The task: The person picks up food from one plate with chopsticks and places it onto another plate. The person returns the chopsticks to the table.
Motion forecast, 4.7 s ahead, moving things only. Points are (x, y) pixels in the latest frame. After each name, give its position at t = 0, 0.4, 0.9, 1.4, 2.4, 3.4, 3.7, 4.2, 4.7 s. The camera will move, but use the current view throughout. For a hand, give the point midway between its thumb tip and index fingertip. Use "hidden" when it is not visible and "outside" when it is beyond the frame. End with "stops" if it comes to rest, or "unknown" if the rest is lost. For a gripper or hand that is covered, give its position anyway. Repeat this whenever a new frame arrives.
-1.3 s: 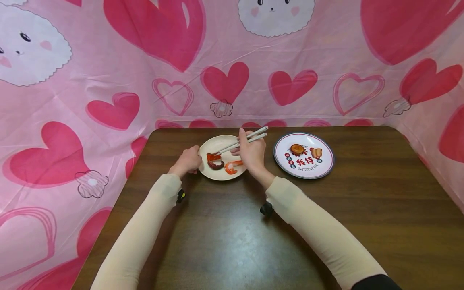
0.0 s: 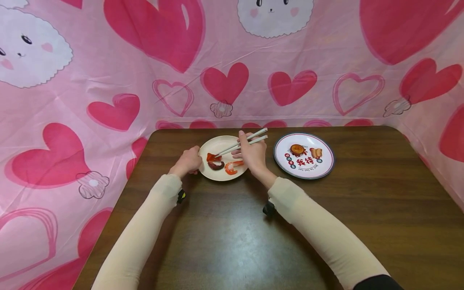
pair of pale chopsticks: (242, 143) (243, 143) (243, 143) (242, 143) (245, 142) (256, 142) (264, 142) (276, 143) (290, 139)
right hand: (239, 135) (239, 134) (240, 134) (238, 134) (242, 133) (252, 133) (259, 133) (273, 134) (286, 130)

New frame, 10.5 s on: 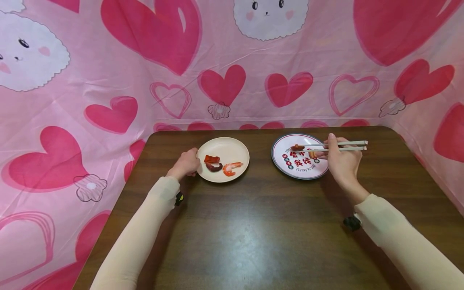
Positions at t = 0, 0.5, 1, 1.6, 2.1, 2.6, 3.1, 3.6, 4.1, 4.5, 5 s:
pair of pale chopsticks: (329, 147) (331, 148) (332, 148) (332, 149) (332, 149) (331, 150) (330, 149) (328, 149) (323, 148) (319, 147) (313, 146)
round brown food piece: (297, 148) (297, 148) (295, 148) (293, 148) (292, 148) (291, 150) (290, 149) (286, 149) (282, 149) (278, 148) (271, 146)
right hand: (331, 137) (331, 136) (330, 137) (328, 138) (327, 138) (327, 138) (325, 138) (323, 138) (318, 137) (314, 136) (307, 134)

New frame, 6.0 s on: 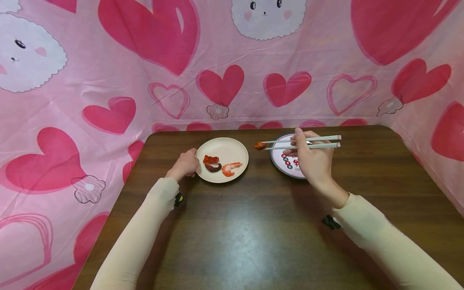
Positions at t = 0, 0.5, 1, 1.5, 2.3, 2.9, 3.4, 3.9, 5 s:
pair of pale chopsticks: (300, 143) (293, 144) (285, 144) (279, 145) (268, 146) (261, 146) (253, 146) (249, 146) (246, 147)
round brown food piece: (260, 146) (255, 147) (249, 149) (245, 151) (237, 153) (234, 154) (228, 156) stops
right hand: (295, 133) (287, 134) (280, 134) (275, 135) (262, 136) (256, 137) (248, 138) (244, 139) (241, 140)

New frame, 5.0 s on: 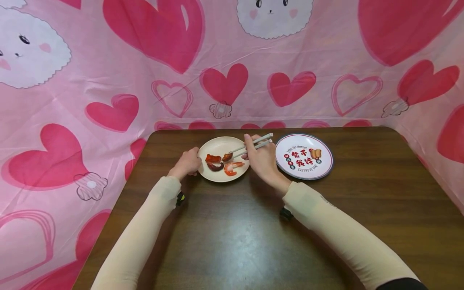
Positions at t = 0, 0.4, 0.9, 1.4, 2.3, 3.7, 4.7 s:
pair of pale chopsticks: (249, 147) (248, 147) (249, 147) (251, 147) (254, 148) (258, 151) (269, 156)
right hand: (244, 140) (243, 141) (243, 141) (245, 141) (249, 140) (252, 142) (264, 146)

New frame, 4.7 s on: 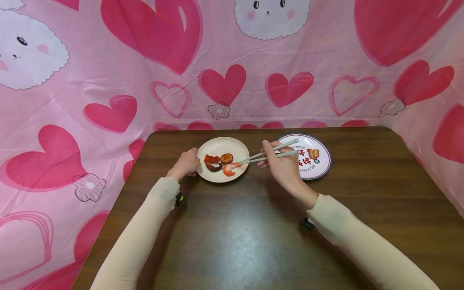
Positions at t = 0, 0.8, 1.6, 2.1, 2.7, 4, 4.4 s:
pair of pale chopsticks: (267, 156) (278, 155) (292, 155) (301, 155) (307, 155) (324, 156) (328, 155)
right hand: (262, 146) (273, 147) (286, 147) (294, 145) (300, 146) (318, 146) (322, 146)

